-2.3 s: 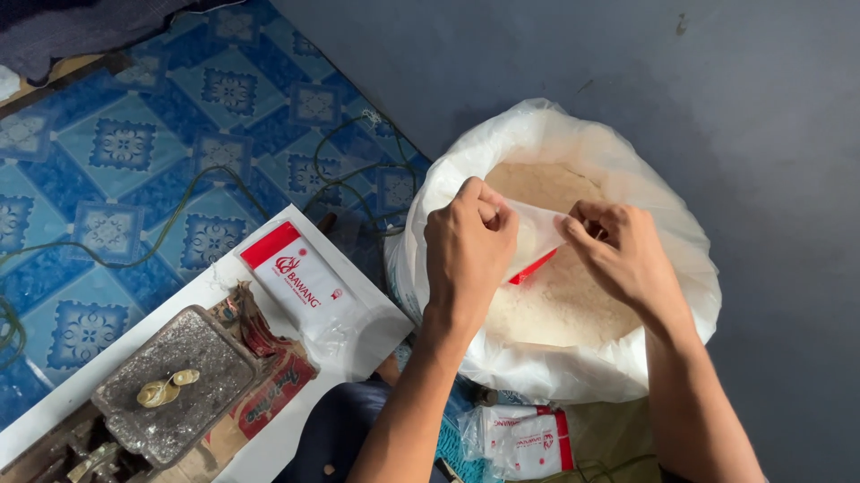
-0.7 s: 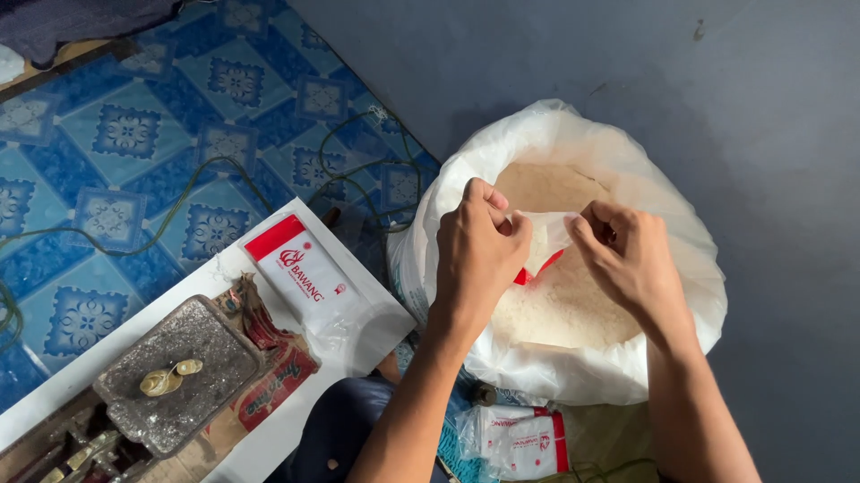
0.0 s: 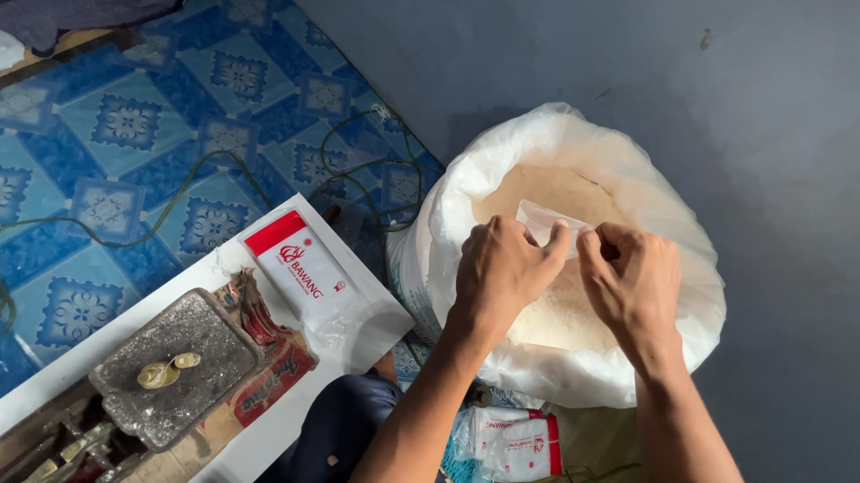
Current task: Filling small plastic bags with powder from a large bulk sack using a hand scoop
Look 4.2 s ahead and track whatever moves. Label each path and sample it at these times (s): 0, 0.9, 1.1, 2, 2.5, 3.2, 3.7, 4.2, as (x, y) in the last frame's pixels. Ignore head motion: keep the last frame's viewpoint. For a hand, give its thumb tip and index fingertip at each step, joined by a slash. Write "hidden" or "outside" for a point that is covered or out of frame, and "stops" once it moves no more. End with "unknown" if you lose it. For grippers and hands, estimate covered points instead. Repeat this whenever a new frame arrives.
small clear plastic bag: (552, 227) (545, 231) (550, 227) (555, 244) (563, 240) stops
red plastic scoop cup: (541, 269) (541, 269) (541, 269) (541, 269) (541, 269) (545, 264) (540, 278) (574, 237)
left hand: (561, 228)/(540, 276) (536, 243)/(528, 263) (540, 244)/(536, 267) (519, 241)/(507, 271) (540, 236)/(524, 272) (539, 222)/(529, 260) stops
right hand: (591, 236)/(600, 278) (576, 255)/(590, 294) (574, 257)/(590, 297) (590, 232)/(619, 263) (571, 231)/(603, 267) (522, 276)/(544, 236) (516, 270)/(537, 225) (563, 275)/(569, 226)

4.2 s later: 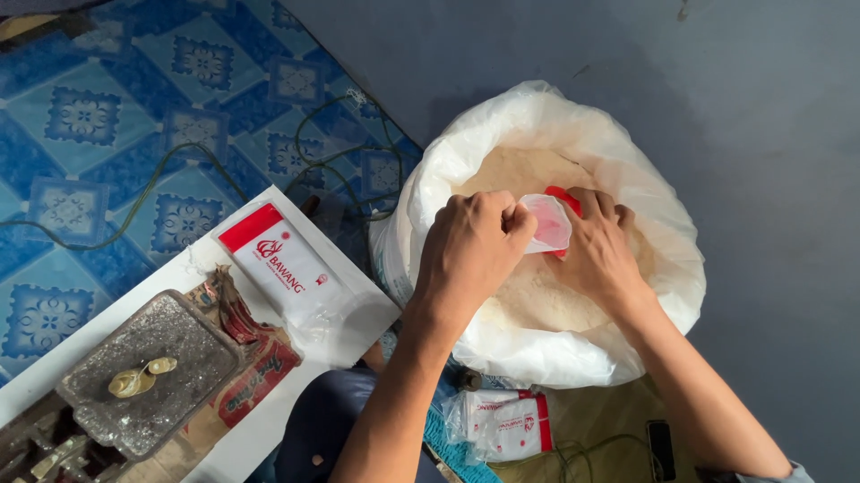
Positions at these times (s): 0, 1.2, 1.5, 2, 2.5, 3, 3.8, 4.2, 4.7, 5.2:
red plastic scoop cup: (556, 219) (567, 244) (562, 242) (556, 248) (559, 246) (553, 251) (572, 246) (625, 209) (605, 195) (597, 192)
left hand: (518, 208)/(513, 247) (512, 208)/(508, 246) (514, 209)/(508, 246) (515, 213)/(505, 249) (514, 212)/(506, 249) (515, 212)/(507, 248) (514, 209)/(509, 244) (517, 210)/(492, 243) stops
right hand: (547, 257)/(551, 207) (583, 264)/(575, 208) (562, 269)/(567, 210) (536, 273)/(578, 231) (545, 278)/(568, 218) (537, 275)/(563, 232) (579, 244)/(581, 216) (646, 208)/(650, 173) (618, 209)/(637, 155) (595, 217)/(628, 154)

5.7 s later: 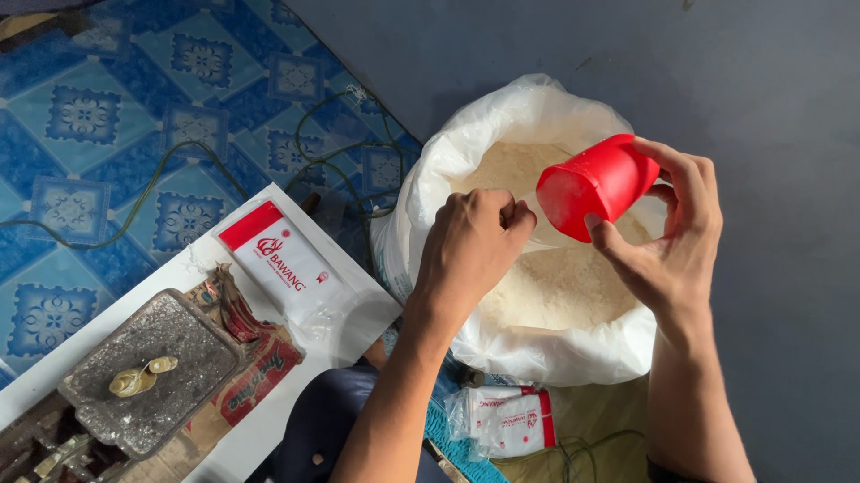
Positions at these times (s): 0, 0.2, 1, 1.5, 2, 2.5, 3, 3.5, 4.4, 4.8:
red plastic scoop cup: (597, 186) (597, 185) (600, 183) (602, 182) (602, 181) (602, 179) (602, 177) (608, 175) (611, 193) (561, 240)
right hand: (591, 218)/(635, 146) (590, 218)/(635, 145) (591, 221)/(642, 146) (592, 225)/(645, 148) (592, 225)/(646, 148) (590, 228)/(650, 148) (585, 225)/(651, 148) (585, 226)/(662, 149) (602, 226)/(646, 156) (541, 261)/(564, 207)

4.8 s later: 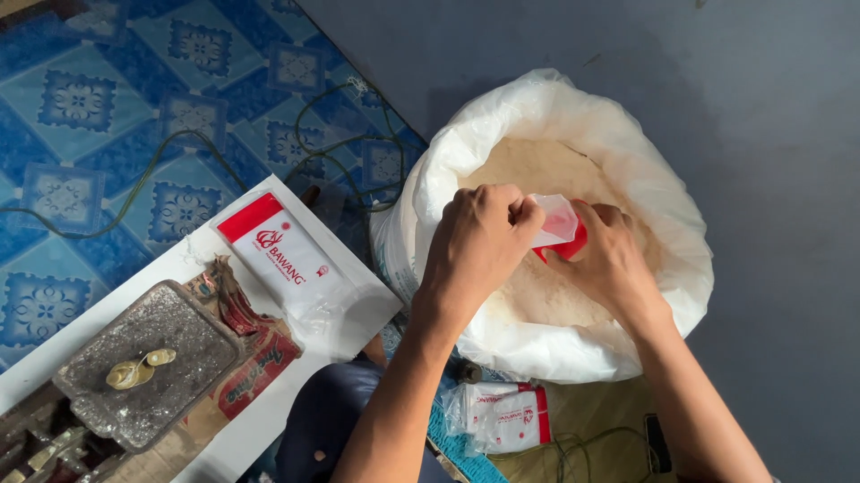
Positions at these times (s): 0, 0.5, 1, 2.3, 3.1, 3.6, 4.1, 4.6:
red plastic scoop cup: (564, 237) (539, 253) (557, 255) (624, 222) (609, 179) (605, 177) stops
left hand: (526, 200)/(518, 240) (528, 201)/(522, 239) (525, 197)/(519, 235) (527, 200)/(498, 234) (528, 205)/(500, 236) stops
right hand: (544, 258)/(568, 204) (508, 270)/(530, 225) (547, 265)/(561, 232) (649, 229)/(653, 189) (617, 205)/(651, 134) (610, 213)/(650, 136) (604, 218)/(648, 141) (597, 218)/(646, 142)

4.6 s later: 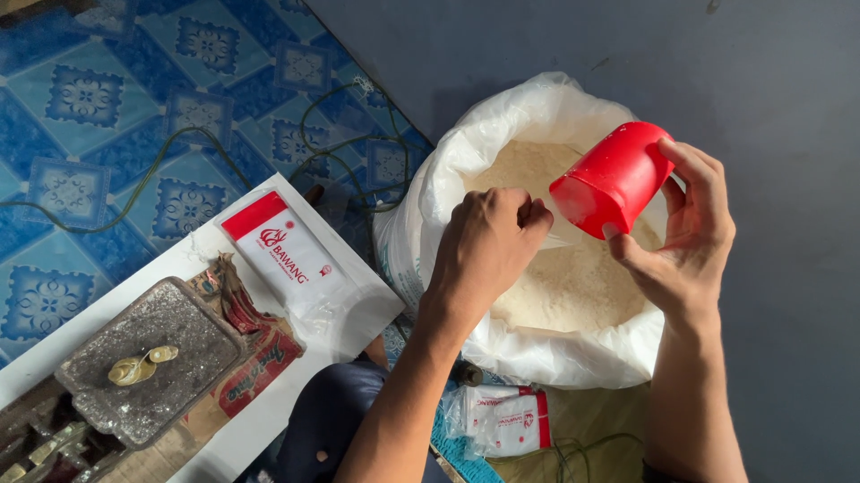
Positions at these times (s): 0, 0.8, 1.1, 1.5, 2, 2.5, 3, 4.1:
red plastic scoop cup: (613, 180) (617, 178) (620, 178) (621, 179) (623, 178) (662, 168) (590, 237) (570, 261)
right hand: (608, 223)/(659, 148) (609, 224)/(667, 147) (610, 226)/(672, 148) (605, 228)/(674, 150) (598, 230)/(673, 157) (651, 195)/(726, 138) (563, 240)/(607, 211) (585, 237)/(585, 223)

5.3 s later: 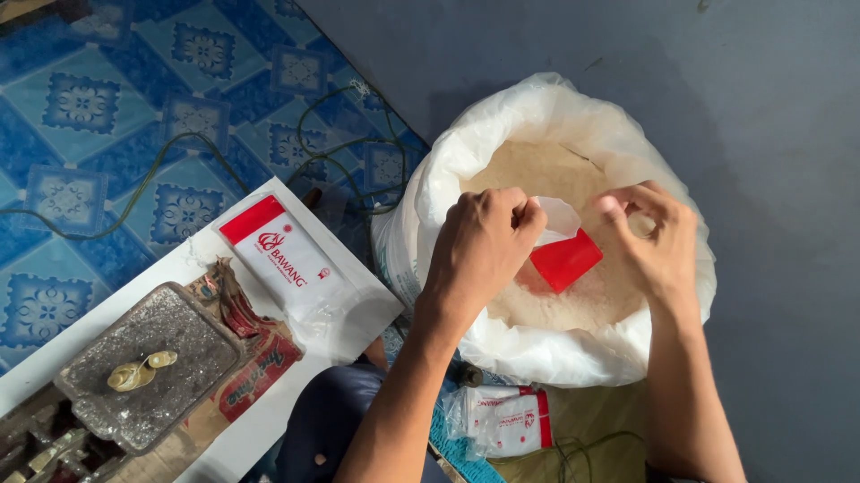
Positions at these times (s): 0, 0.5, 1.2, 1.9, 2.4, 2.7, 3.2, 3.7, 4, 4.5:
small clear plastic bag: (556, 220) (549, 219) (564, 218) (558, 219) (563, 218) (589, 215) (655, 207) (637, 175) (640, 170) (582, 225)
left hand: (529, 199)/(526, 240) (520, 204)/(507, 240) (538, 214)/(524, 248) (522, 204)/(517, 239) (526, 203)/(519, 242) (554, 192)/(525, 237) (632, 284)/(581, 143) (563, 229)/(554, 241) (554, 221)/(558, 246) (503, 314)/(497, 227)
right hand: (593, 198)/(595, 206) (582, 213)/(579, 244) (592, 206)/(598, 237) (593, 212)/(596, 242) (597, 211)/(600, 243) (628, 195)/(654, 242) (749, 154)/(771, 220) (774, 137)/(769, 204) (786, 139)/(779, 198) (757, 143)/(756, 240)

